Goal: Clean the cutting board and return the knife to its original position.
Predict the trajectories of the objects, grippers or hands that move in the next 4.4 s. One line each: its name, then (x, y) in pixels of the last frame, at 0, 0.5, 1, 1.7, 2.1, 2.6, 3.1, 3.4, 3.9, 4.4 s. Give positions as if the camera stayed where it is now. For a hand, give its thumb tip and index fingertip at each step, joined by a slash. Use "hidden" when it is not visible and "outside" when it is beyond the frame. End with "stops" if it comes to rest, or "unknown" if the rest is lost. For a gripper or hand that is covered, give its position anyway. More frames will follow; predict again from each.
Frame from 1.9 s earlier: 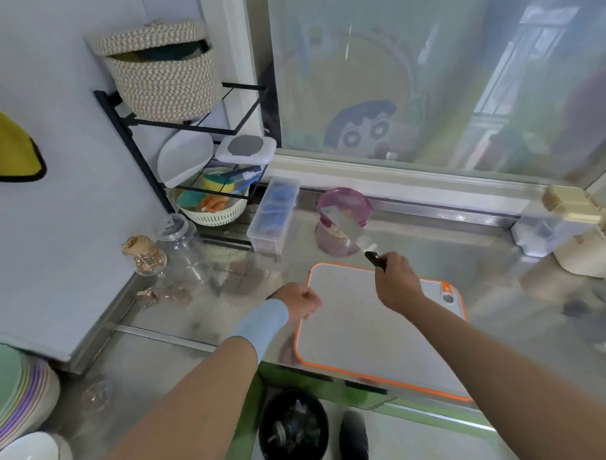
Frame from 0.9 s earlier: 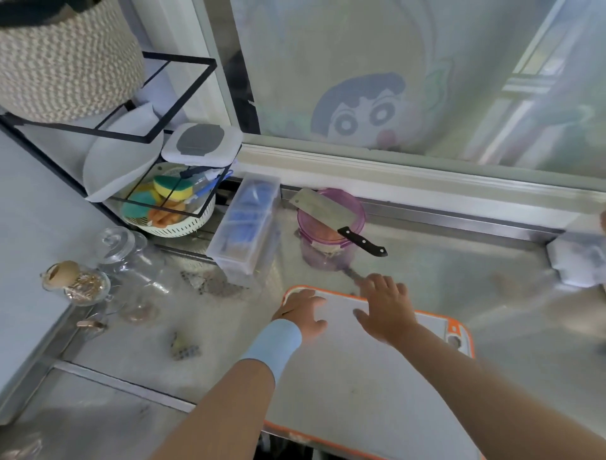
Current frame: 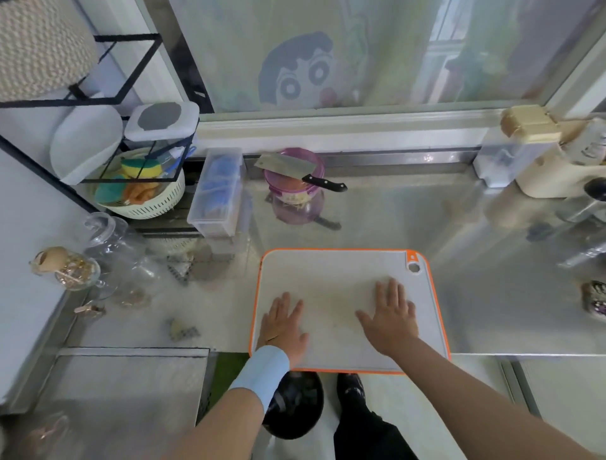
left hand: (304, 329)/(299, 295) (296, 312)/(300, 286) (273, 284)/(275, 261) (275, 344)/(283, 317) (235, 352)/(253, 334) (227, 356)/(246, 365) (226, 309)/(243, 298) (273, 337)/(270, 303) (268, 353)/(282, 326) (173, 263)/(184, 245)
right hand: (358, 309)/(380, 280) (345, 322)/(350, 286) (303, 315)/(316, 286) (286, 361)/(293, 327) (299, 365)/(294, 333) (285, 348)/(274, 331) (264, 324)/(262, 292) (300, 357)/(293, 330) (308, 353)/(293, 326) (201, 271)/(194, 258)

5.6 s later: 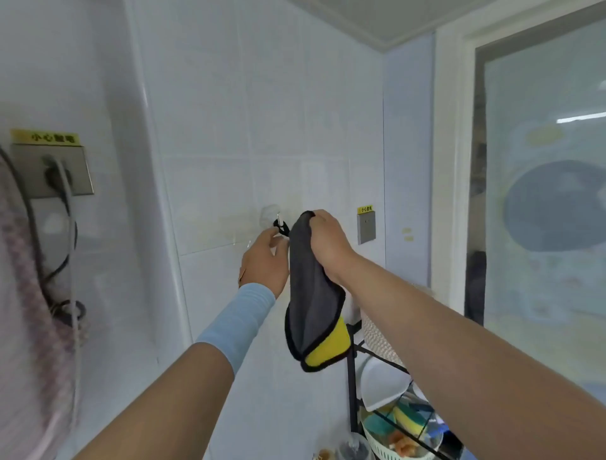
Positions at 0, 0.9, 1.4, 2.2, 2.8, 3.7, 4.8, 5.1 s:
yellow and dark grey cloth: (315, 299) (423, 420) outside outside outside outside outside outside
left hand: (284, 236)/(280, 227) (407, 354)/(409, 355) outside outside outside outside outside outside
right hand: (315, 224)/(300, 225) (416, 345)/(426, 370) outside outside outside outside outside outside

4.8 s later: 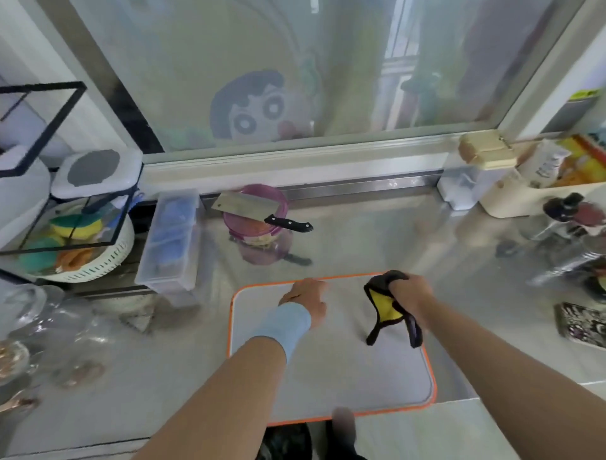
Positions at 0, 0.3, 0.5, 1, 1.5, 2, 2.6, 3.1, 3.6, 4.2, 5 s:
white cutting board with orange rim: (329, 346) (321, 351) (282, 364) (282, 363) (281, 362) (214, 398) (158, 428) (158, 428) (158, 428) (158, 425) (171, 405)
yellow and dark grey cloth: (390, 305) (390, 314) (355, 326) (352, 307) (342, 331) (289, 362) (225, 271) (257, 268) (312, 303) (311, 359) (317, 414)
left hand: (320, 299)/(323, 278) (315, 306)/(309, 277) (288, 319)/(279, 290) (289, 307)/(284, 284) (203, 360)/(177, 349) (138, 380)/(109, 379) (198, 280)/(208, 263) (243, 289)/(242, 264) (287, 336)/(288, 313) outside/(273, 406) (283, 406)/(285, 363)
right hand: (394, 290)/(387, 286) (397, 294)/(397, 296) (358, 306)/(359, 309) (356, 284)/(354, 288) (349, 313)/(349, 322) (291, 337)/(288, 339) (249, 272)/(228, 257) (255, 280)/(247, 260) (312, 325)/(297, 298) (305, 387)/(291, 357) (314, 371)/(316, 389)

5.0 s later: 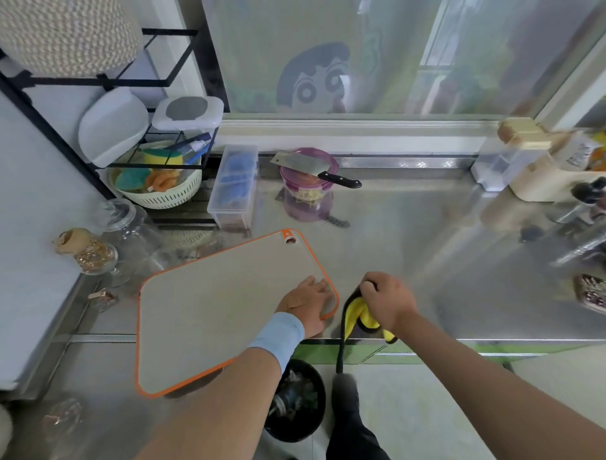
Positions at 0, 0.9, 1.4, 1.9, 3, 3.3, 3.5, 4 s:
white cutting board with orange rim: (233, 308) (243, 302) (301, 283) (321, 269) (336, 253) (327, 247) (327, 245) (326, 235)
yellow and dark grey cloth: (365, 318) (340, 337) (388, 331) (403, 326) (406, 330) (401, 325) (397, 321) (322, 268)
left hand: (331, 317)/(332, 287) (225, 329)/(193, 308) (257, 355)/(266, 292) (284, 328)/(292, 282) (273, 294)/(276, 268) (267, 290)/(265, 259) (292, 283)/(288, 255) (298, 256)/(295, 257)
right hand: (364, 284)/(366, 299) (299, 335)/(300, 286) (348, 328)/(358, 272) (371, 311)/(386, 260) (384, 299)/(408, 288) (376, 292)/(399, 280) (375, 281)/(384, 274) (322, 216)/(323, 238)

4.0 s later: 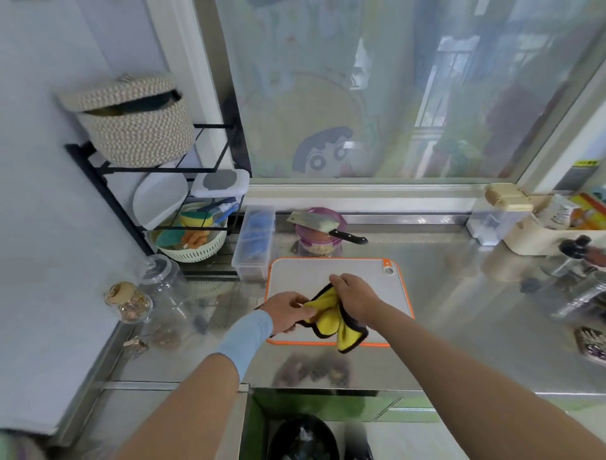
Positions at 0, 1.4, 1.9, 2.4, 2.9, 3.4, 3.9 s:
cleaver knife with black handle: (327, 226) (327, 226) (327, 226) (327, 226) (327, 226) (324, 224) (330, 239)
yellow and dark grey cloth: (334, 318) (14, 122) outside outside outside hidden hidden
left hand: (315, 309)/(311, 309) outside outside outside (226, 144)/(234, 155) (313, 225)/(314, 219) (315, 233)/(316, 224)
right hand: (334, 273)/(335, 292) outside outside outside (257, 159)/(251, 157) (348, 240)/(348, 230) (359, 246)/(354, 241)

